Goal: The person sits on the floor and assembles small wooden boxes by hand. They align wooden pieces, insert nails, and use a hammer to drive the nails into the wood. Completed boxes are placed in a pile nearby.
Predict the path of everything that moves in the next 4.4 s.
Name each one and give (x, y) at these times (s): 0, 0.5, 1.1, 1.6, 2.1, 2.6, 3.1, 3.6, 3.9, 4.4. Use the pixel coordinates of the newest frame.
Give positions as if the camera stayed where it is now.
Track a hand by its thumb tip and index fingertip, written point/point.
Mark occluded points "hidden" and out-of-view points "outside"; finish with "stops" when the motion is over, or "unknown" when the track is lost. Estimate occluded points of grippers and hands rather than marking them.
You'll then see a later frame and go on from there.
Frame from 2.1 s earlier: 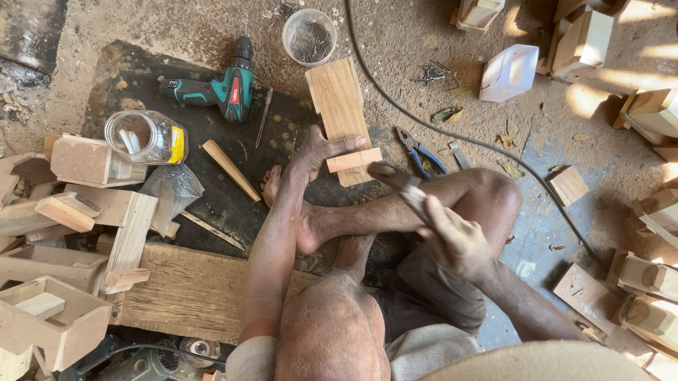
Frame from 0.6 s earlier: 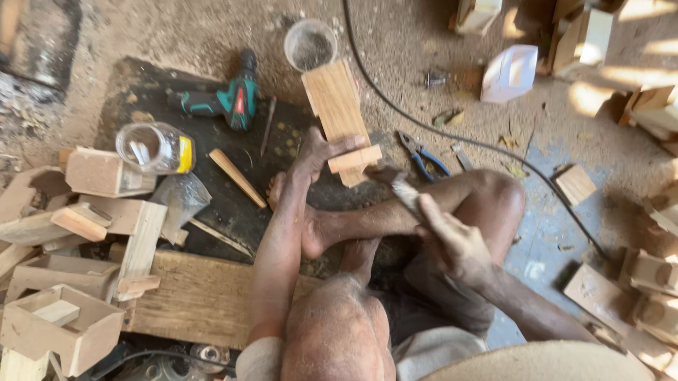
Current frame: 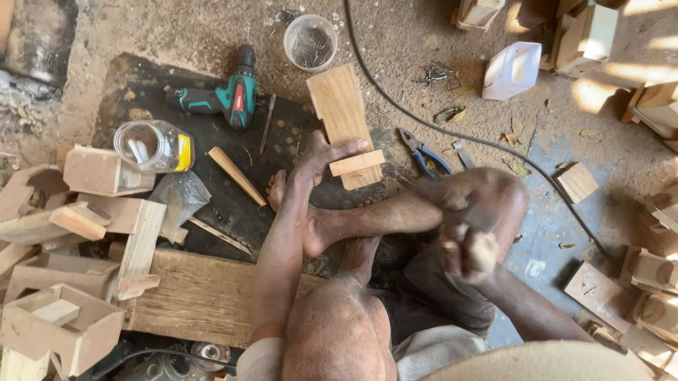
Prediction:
hammer: (462, 224) (395, 197) (425, 198) (456, 225) (398, 186) (439, 182) (399, 149) (413, 202) (402, 200) (401, 196)
left hand: (358, 149)/(351, 140) (358, 144)/(354, 134) (357, 147)/(352, 140) (359, 146)/(350, 137) (360, 143)/(353, 128) (359, 144)/(353, 137) (359, 155)/(356, 151) (365, 157)/(361, 149) (368, 158)/(362, 146) (368, 156)/(360, 143)
right hand: (431, 232)/(440, 200) (420, 227)/(408, 197) (435, 227)/(442, 193) (438, 233)/(440, 204) (418, 224)/(414, 190) (423, 206)/(434, 195) (383, 175)/(385, 170) (428, 236)/(436, 197) (427, 233)/(418, 196) (427, 235)/(419, 201)

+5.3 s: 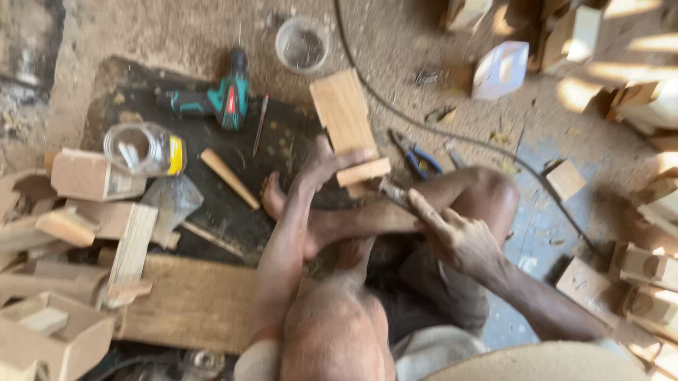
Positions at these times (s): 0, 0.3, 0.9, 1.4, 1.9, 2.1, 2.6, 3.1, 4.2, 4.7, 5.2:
partly assembled wooden box: (347, 129) (346, 130) (344, 130) (341, 134) (329, 139) (333, 138) (342, 137) (346, 133) (355, 128) stops
hammer: (397, 196) (398, 200) (400, 201) (412, 162) (399, 153) (387, 145) (385, 141) (387, 141) (406, 198) (413, 205) (431, 166)
left hand: (364, 156)/(351, 142) (363, 158)/(356, 142) (365, 157)/(357, 148) (359, 158)/(352, 149) (346, 159)/(341, 154) (349, 161)/(344, 151) (360, 163)/(353, 152) (360, 160)/(354, 150) (368, 157)/(361, 138) stops
right hand: (425, 233)/(420, 195) (423, 232)/(421, 196) (424, 235)/(420, 196) (383, 194)/(394, 178) (375, 187)/(386, 165) (374, 182)/(381, 160) (374, 178)/(378, 161) (374, 180)/(378, 161) (422, 232)/(420, 190) (425, 235)/(428, 199) (415, 190)/(423, 179)

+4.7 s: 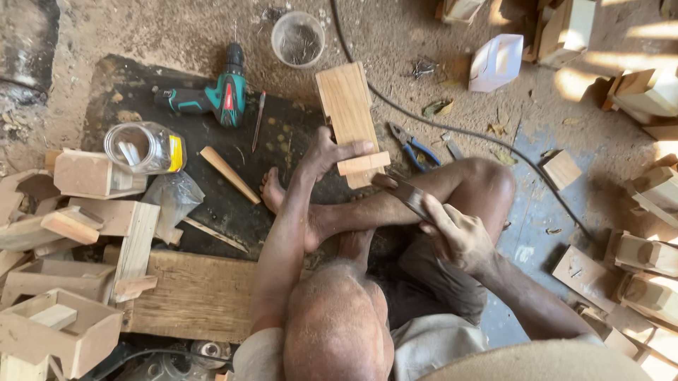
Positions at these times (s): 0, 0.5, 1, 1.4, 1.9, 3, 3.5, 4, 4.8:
partly assembled wooden box: (351, 123) (349, 124) (341, 134) (340, 136) (332, 147) (320, 167) (318, 172) (320, 173) (322, 184)
hammer: (411, 198) (429, 159) (386, 132) (383, 127) (374, 135) (359, 143) (356, 150) (357, 148) (354, 162)
left hand: (365, 150)/(359, 137) (364, 150)/(357, 137) (355, 158)/(348, 151) (333, 190)/(321, 160) (340, 187)/(334, 176) (325, 192)/(321, 180) (320, 191)/(319, 180) (317, 192)/(316, 183) (398, 90)/(389, 100)
right hand: (423, 227)/(425, 192) (413, 183)/(421, 172) (366, 154)/(371, 150) (360, 156)/(372, 148) (357, 164)/(365, 156) (345, 179)/(345, 156) (342, 186)/(348, 168) (341, 186)/(345, 165) (336, 194)/(336, 171)

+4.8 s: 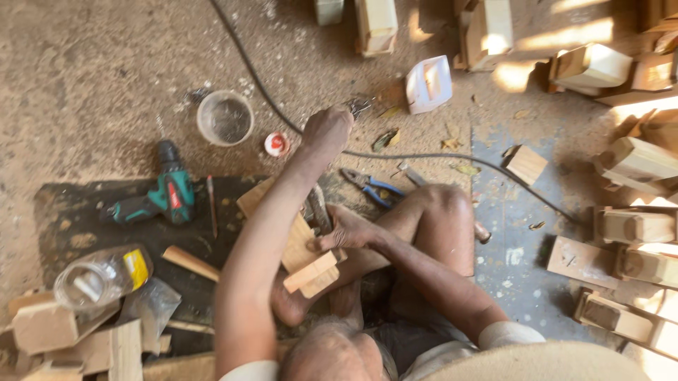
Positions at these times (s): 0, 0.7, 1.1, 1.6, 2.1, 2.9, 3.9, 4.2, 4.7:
partly assembled wooden box: (293, 239) (300, 254) (291, 230) (289, 225) (285, 235) (288, 227) (296, 222) stops
hammer: (319, 207) (315, 224) (315, 200) (320, 198) (320, 207) (325, 200) (358, 201) (345, 234) (342, 242)
small metal nail: hidden hidden hidden hidden hidden (297, 250) (305, 243) stops
left hand: (343, 118)/(337, 130) (332, 118)/(330, 113) (263, 194)/(264, 193) (288, 246)/(286, 244) (289, 258)/(289, 260) (297, 253)/(294, 254) (308, 244)/(295, 234) stops
right hand: (308, 248)/(304, 219) (307, 256)/(303, 228) (309, 242)/(309, 217) (314, 241)/(309, 212) (318, 256)/(309, 220) (320, 242)/(319, 220) (363, 228)/(363, 199) (378, 265)/(353, 224) (380, 265)/(353, 231)

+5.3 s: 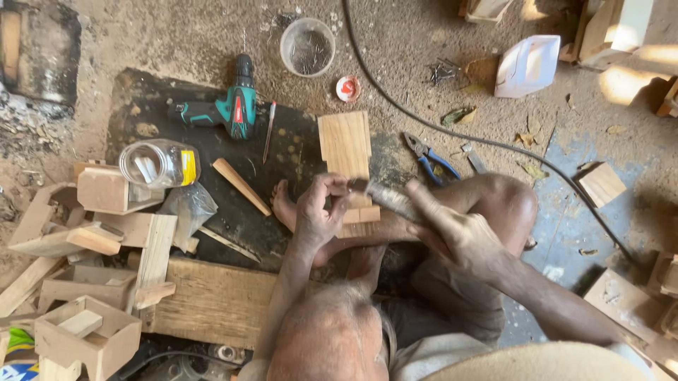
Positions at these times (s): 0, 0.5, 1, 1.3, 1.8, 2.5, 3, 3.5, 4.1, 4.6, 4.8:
partly assembled wooden box: (347, 167) (351, 166) (352, 165) (357, 161) (364, 159) (365, 157) (365, 156) (363, 155) stops
hammer: (393, 201) (391, 171) (390, 168) (391, 166) (404, 180) (402, 182) (407, 182) (423, 178) (512, 167) (480, 185) (406, 186)
small metal nail: (352, 189) (353, 186) (355, 183) (360, 178) (365, 178) (366, 176) (367, 174) stops
left hand: (352, 194)/(341, 180) (335, 183)/(324, 156) (344, 164)/(323, 148) (360, 166)/(327, 125) (363, 166)/(332, 122) (368, 162)/(330, 113) (368, 161)/(332, 116) (363, 159)/(338, 121) (365, 156)/(331, 118) stops
right hand: (425, 238)/(427, 194) (366, 213)/(379, 178) (367, 209)/(380, 176) (373, 203)/(387, 178) (428, 216)/(420, 169) (431, 218)/(411, 181) (432, 215)/(413, 175) (442, 210)/(436, 173) (497, 196)/(547, 149) (419, 208)/(406, 168) (429, 230)/(426, 191)

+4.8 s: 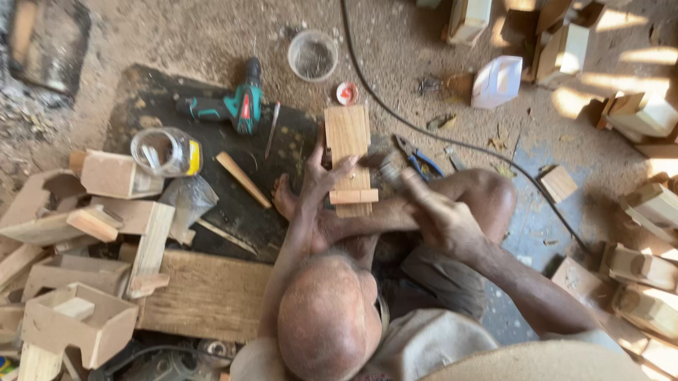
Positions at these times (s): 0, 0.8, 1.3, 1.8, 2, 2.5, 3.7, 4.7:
hammer: (399, 178) (391, 184) (417, 179) (449, 184) (381, 186) (402, 176) (391, 178) (379, 183)
right hand: (418, 218)/(418, 181) (404, 217)/(401, 180) (424, 214)/(436, 181) (443, 205)/(471, 166) (403, 215)/(390, 183) (411, 206)/(408, 172) (412, 205)/(407, 170) (405, 203)/(381, 178)

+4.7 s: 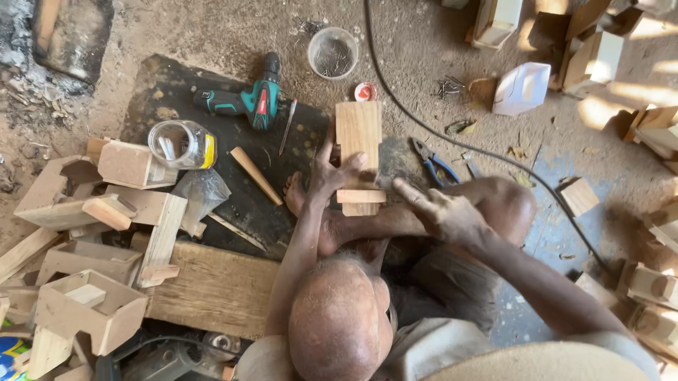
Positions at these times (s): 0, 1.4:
hammer: (392, 186) (403, 179)
right hand: (417, 208)/(395, 181) (417, 206)/(414, 174)

